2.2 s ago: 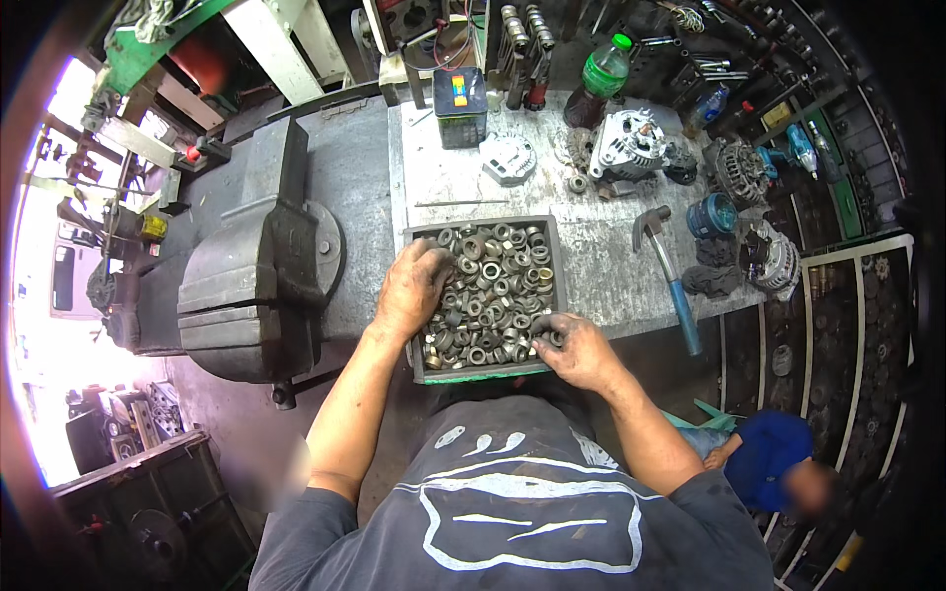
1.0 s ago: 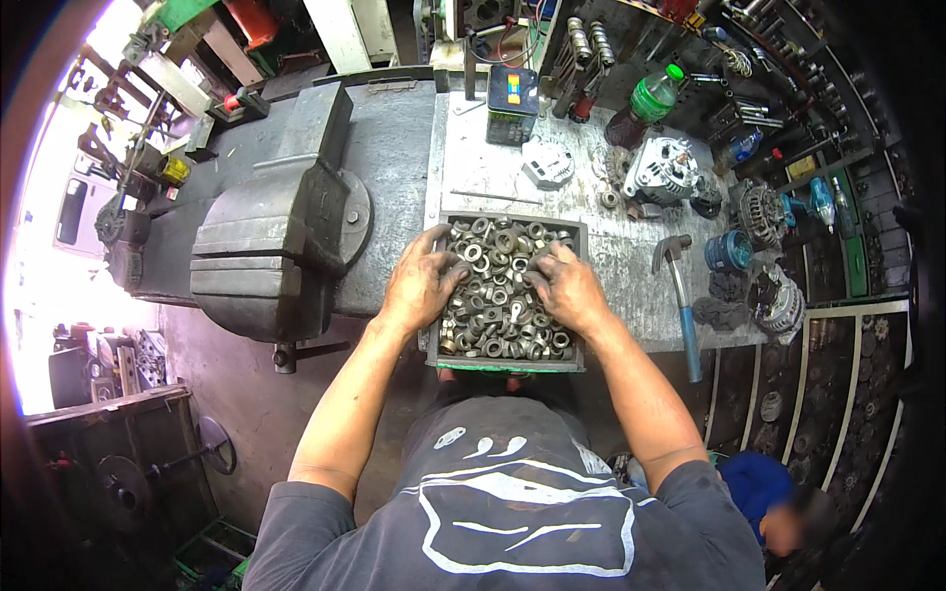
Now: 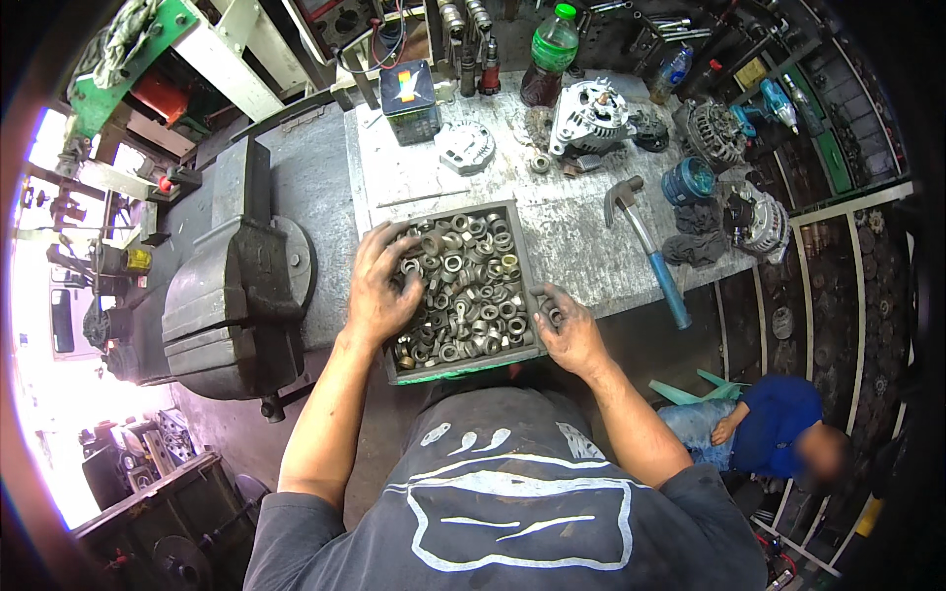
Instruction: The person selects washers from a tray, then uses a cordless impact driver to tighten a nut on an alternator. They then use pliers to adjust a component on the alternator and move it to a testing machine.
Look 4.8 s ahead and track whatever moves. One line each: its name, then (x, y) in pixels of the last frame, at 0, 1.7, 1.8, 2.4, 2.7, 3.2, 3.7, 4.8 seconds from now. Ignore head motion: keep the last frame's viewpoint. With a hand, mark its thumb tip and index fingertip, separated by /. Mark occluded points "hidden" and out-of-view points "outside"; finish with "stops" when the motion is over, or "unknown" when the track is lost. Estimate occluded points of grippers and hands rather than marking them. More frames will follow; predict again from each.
thick dark spacer washer: hidden hidden hidden (436, 335) (434, 333) (423, 335) hidden (399, 282)
silver ring washer: hidden (464, 316) (463, 315) (480, 298) (508, 287) (512, 288) hidden hidden
left hand: (413, 273)/(416, 233) (444, 355)/(436, 329) (445, 354)/(437, 327) (444, 342)/(439, 309) (441, 341)/(434, 311) (436, 336)/(424, 311) (420, 248)/(409, 230) (430, 295)/(410, 257)
right hand: (539, 317)/(537, 289) (496, 345)/(485, 337) (494, 343)/(486, 335) (485, 316)/(476, 293) (513, 305)/(502, 274) (512, 294)/(500, 279) (506, 297)/(497, 287) (494, 304)/(495, 273)

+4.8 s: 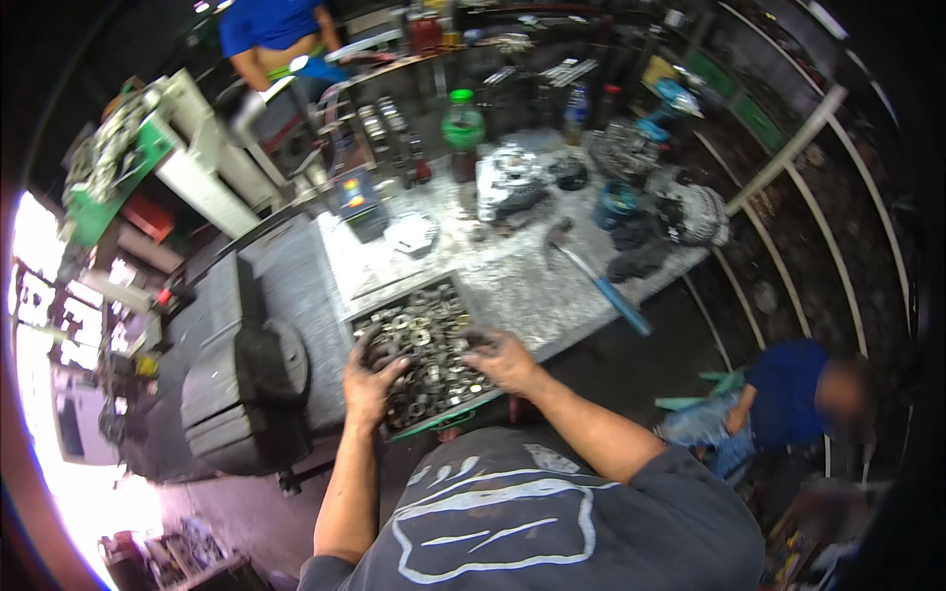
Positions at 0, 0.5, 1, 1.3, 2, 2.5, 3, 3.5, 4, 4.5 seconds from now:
thick dark spacer washer: (378, 356) (378, 358) (473, 311) (533, 282) (613, 290) (583, 323) (564, 339) (491, 395) (432, 413) (412, 405)
thin silver washer: hidden hidden hidden (709, 217) (708, 245) (615, 308) (589, 327) (564, 316) (543, 308) (527, 300)
left hand: (406, 362)/(384, 335) (400, 358)/(388, 341) (452, 315)/(432, 297) (549, 289)/(531, 267) (623, 299)/(612, 288) (594, 330)/(587, 318) (574, 345)/(566, 335) (509, 392)/(485, 379) (447, 410)/(423, 402) (427, 403)/(405, 391)
right hand: (460, 359)/(457, 334) (469, 359)/(462, 328) (728, 227)/(727, 222) (695, 221)/(689, 213) (694, 259)/(693, 251) (607, 323)/(605, 312) (584, 336)/(577, 328) (564, 308)/(556, 307) (465, 307)/(461, 300) (536, 315)/(532, 298)

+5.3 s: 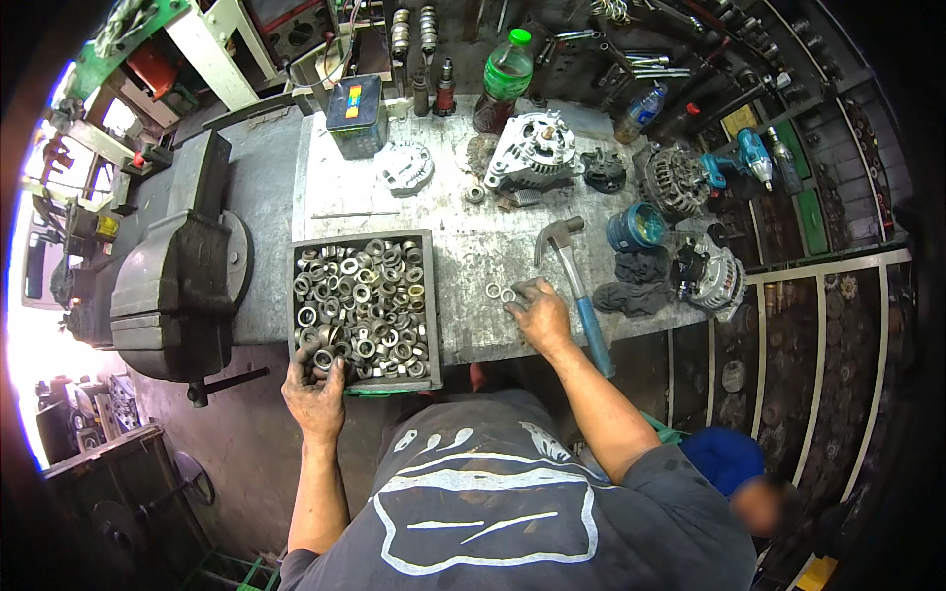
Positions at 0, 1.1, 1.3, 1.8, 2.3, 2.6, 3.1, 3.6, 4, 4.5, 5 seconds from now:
thick dark spacer washer: (324, 359) (450, 345) (606, 321) hidden hidden hidden (600, 340) (529, 355) (465, 300) (452, 301) (472, 304)
silver ring washer: (508, 295) (711, 315) (744, 316) (707, 282) hidden hidden hidden hidden hidden hidden hidden
left hand: (338, 360)/(319, 344) (440, 352)/(437, 321) (597, 322)/(581, 301) (668, 262)/(649, 243) (679, 268)/(646, 250) (670, 269)/(652, 249) (587, 345)/(582, 330) (526, 359)/(507, 347) (467, 306)/(440, 289) (458, 305)/(434, 279) (512, 327)/(494, 298)
right hand: (509, 307)/(516, 288) (713, 330)/(717, 308) (742, 323)/(747, 308) (707, 290)/(706, 275) (710, 290)/(707, 276) (705, 293)/(704, 277) (701, 237)/(707, 220) (697, 257)/(692, 256) (710, 276)/(707, 255) (713, 269)/(714, 258) (696, 263)/(695, 256)

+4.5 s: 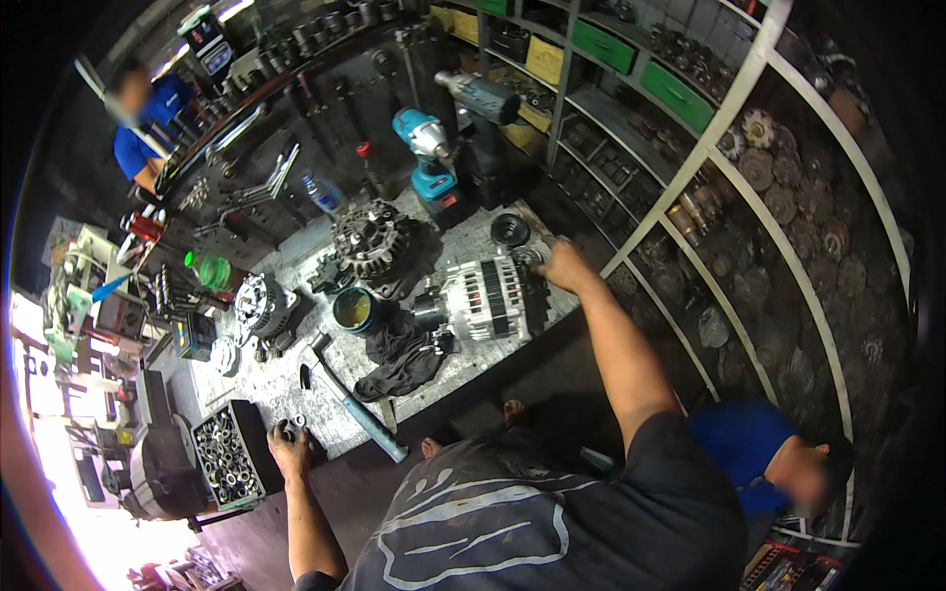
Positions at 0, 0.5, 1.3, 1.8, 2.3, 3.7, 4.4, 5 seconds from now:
dark metal pulley: (528, 259) (523, 255) (541, 282) (535, 292) (521, 300) (532, 298) stops
left hand: (304, 431)/(280, 419) (330, 437)/(297, 423) (408, 343)/(382, 313) (443, 310)/(426, 286) (450, 309)/(431, 289) (448, 308)/(429, 288) (530, 308)/(527, 272) (528, 310)/(522, 272)
right hand: (541, 263)/(541, 248) (526, 267)/(527, 258) (550, 280)/(541, 274) (532, 295)/(520, 292) (525, 289)/(522, 285) (530, 307)/(526, 294) (523, 313)/(519, 291) (528, 310)/(519, 289)

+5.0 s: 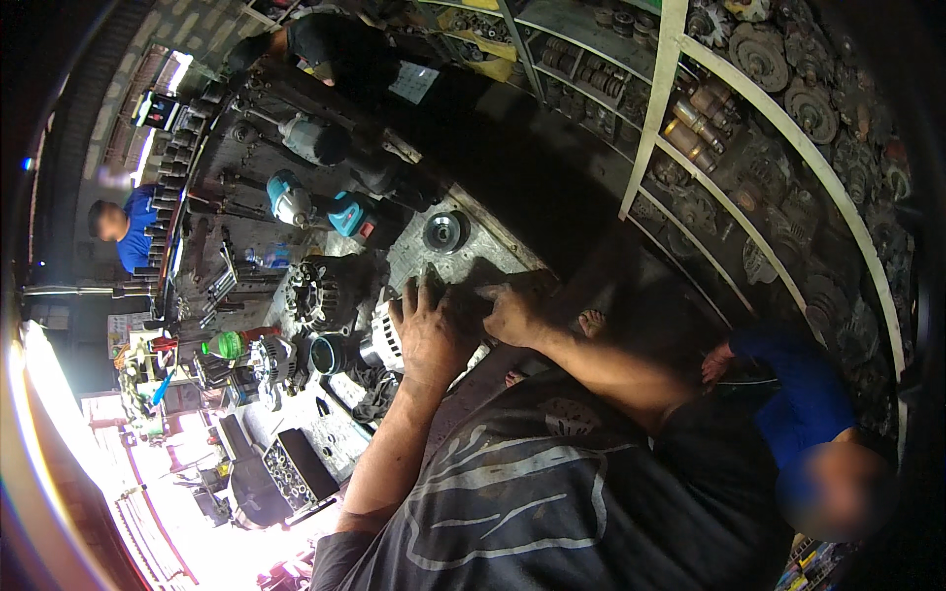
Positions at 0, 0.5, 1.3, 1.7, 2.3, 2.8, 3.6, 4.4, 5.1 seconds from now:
silver alternator with black band: (409, 334) (412, 330) (415, 331) (416, 331) (424, 332) (428, 326) (425, 332) (409, 331) (413, 333)
gray cordless impact driver: (316, 143) (316, 143) (316, 143) (316, 143) (316, 143) (316, 143) (349, 92) (544, 313) (538, 303)
small metal nut: hidden (494, 273) (490, 300) hidden hidden hidden hidden (483, 308) (483, 308)
left hand: (473, 325)/(458, 286) (477, 325)/(456, 283) (477, 320)/(459, 281) (476, 317)/(462, 279) (470, 318)/(459, 290) (475, 325)/(468, 295) (443, 438)/(398, 431) (478, 318)/(465, 296) (485, 319)/(465, 292)
right hand: (484, 317)/(472, 294) (506, 297)/(493, 284) (485, 306)/(488, 289) (509, 333)/(510, 314) (496, 314)/(496, 302) (503, 305)/(505, 303) (368, 117)/(377, 123) (545, 342)/(527, 336) (547, 329)/(530, 328)

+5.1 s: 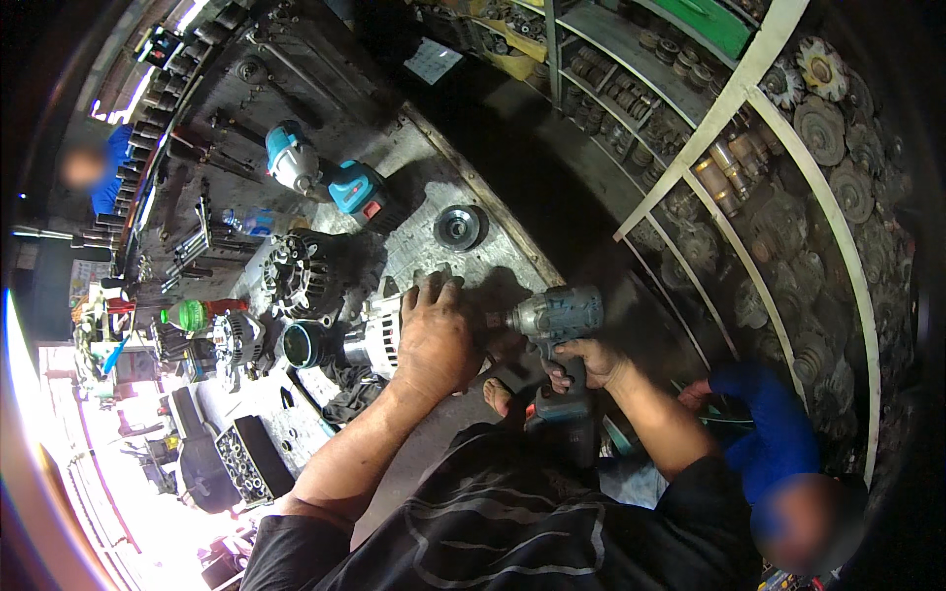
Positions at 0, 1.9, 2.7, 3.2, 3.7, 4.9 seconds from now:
left hand: (496, 333)/(476, 299) (227, 224)/(262, 216) (257, 388)/(279, 355) (449, 374)/(418, 301) (490, 357)/(468, 297) (476, 335)/(477, 295)
right hand: (558, 351)/(537, 346) (550, 367)/(532, 345) (573, 335)/(548, 335) (556, 347)/(536, 336) (554, 352)/(535, 339) (547, 355)/(529, 336)

